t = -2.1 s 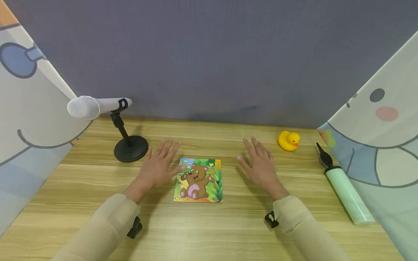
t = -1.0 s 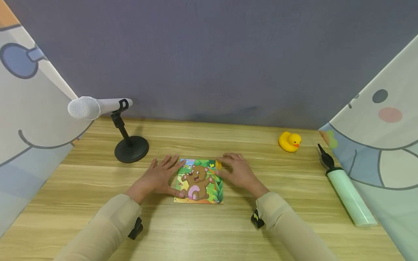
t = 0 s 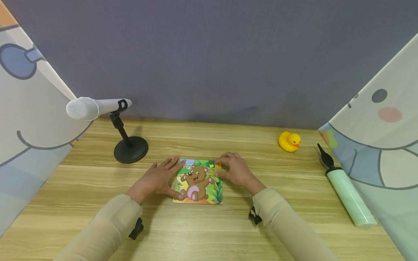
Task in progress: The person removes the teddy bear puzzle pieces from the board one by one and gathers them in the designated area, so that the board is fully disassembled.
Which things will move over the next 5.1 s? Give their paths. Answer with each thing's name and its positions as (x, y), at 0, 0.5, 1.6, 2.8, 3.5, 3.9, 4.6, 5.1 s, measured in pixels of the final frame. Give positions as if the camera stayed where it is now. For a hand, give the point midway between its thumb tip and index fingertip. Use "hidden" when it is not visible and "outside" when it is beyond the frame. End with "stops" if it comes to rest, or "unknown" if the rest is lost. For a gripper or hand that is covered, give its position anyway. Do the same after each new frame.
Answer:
green puzzle piece with yellow flower: (212, 167) (212, 167) (213, 167) (241, 166) stops
right hand: (214, 171) (214, 172) (215, 171) (244, 167) (246, 169) (246, 168) (225, 174) (214, 183)

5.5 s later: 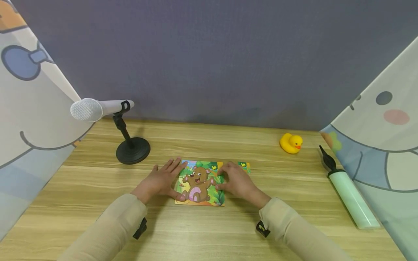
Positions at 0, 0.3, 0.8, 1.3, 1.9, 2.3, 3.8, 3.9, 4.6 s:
puzzle piece with bear paw and leaves: (214, 181) (214, 181) (215, 181) (217, 179) (217, 180) (217, 180) (262, 169) stops
right hand: (216, 186) (216, 186) (218, 185) (220, 181) (219, 186) (218, 186) (267, 173) stops

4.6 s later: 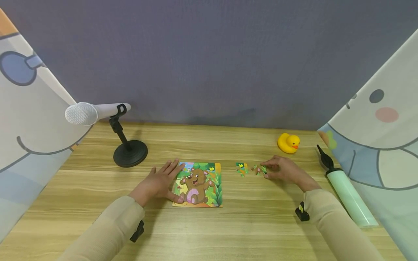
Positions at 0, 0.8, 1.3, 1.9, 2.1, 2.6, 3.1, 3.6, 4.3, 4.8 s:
light green leafy puzzle piece: (212, 196) (212, 196) (212, 196) (212, 196) (212, 196) (212, 195) (212, 195) (212, 195) (213, 193) (228, 184)
right hand: (265, 173) (246, 176) (227, 185) (210, 195) (210, 197) (213, 203) (213, 202) (214, 202) (216, 199) (231, 189)

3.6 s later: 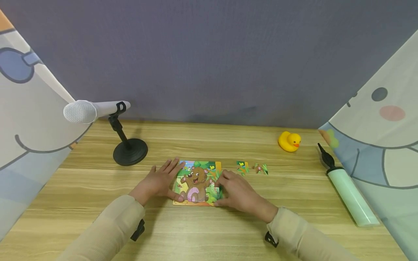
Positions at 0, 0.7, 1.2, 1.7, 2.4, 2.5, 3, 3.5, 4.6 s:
light green leafy puzzle piece: (212, 194) (213, 192) (228, 183) (251, 173) (277, 169) (279, 169) stops
right hand: (215, 201) (217, 198) (231, 188) (256, 178) (283, 173) (285, 173) (285, 174) (283, 173) (235, 171)

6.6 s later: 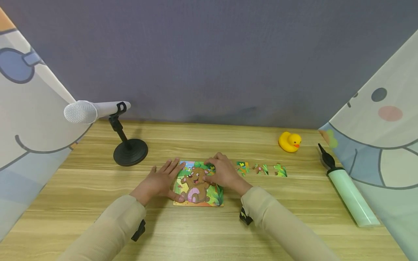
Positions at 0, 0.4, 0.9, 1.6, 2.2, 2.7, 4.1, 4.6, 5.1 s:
puzzle piece with bear head and foliage: (201, 169) (201, 167) (203, 166) (205, 165) (219, 167) (238, 175) (247, 185) stops
right hand: (201, 174) (202, 173) (206, 169) (207, 168) (222, 169) (242, 177) (251, 189) (246, 182) (228, 177)

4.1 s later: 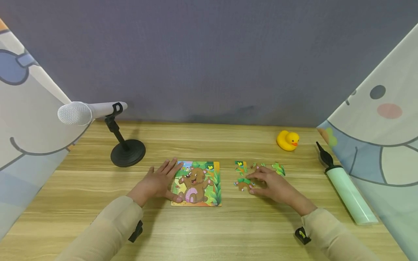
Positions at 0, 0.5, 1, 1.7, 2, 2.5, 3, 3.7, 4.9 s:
brown bear body puzzle section: (197, 188) (197, 188) (197, 188) (197, 188) (197, 188) (198, 187) (198, 186) (200, 183) (231, 179)
right hand: (249, 188) (243, 181) (225, 177) (200, 182) (197, 183) (198, 186) (200, 186) (201, 181) (232, 179)

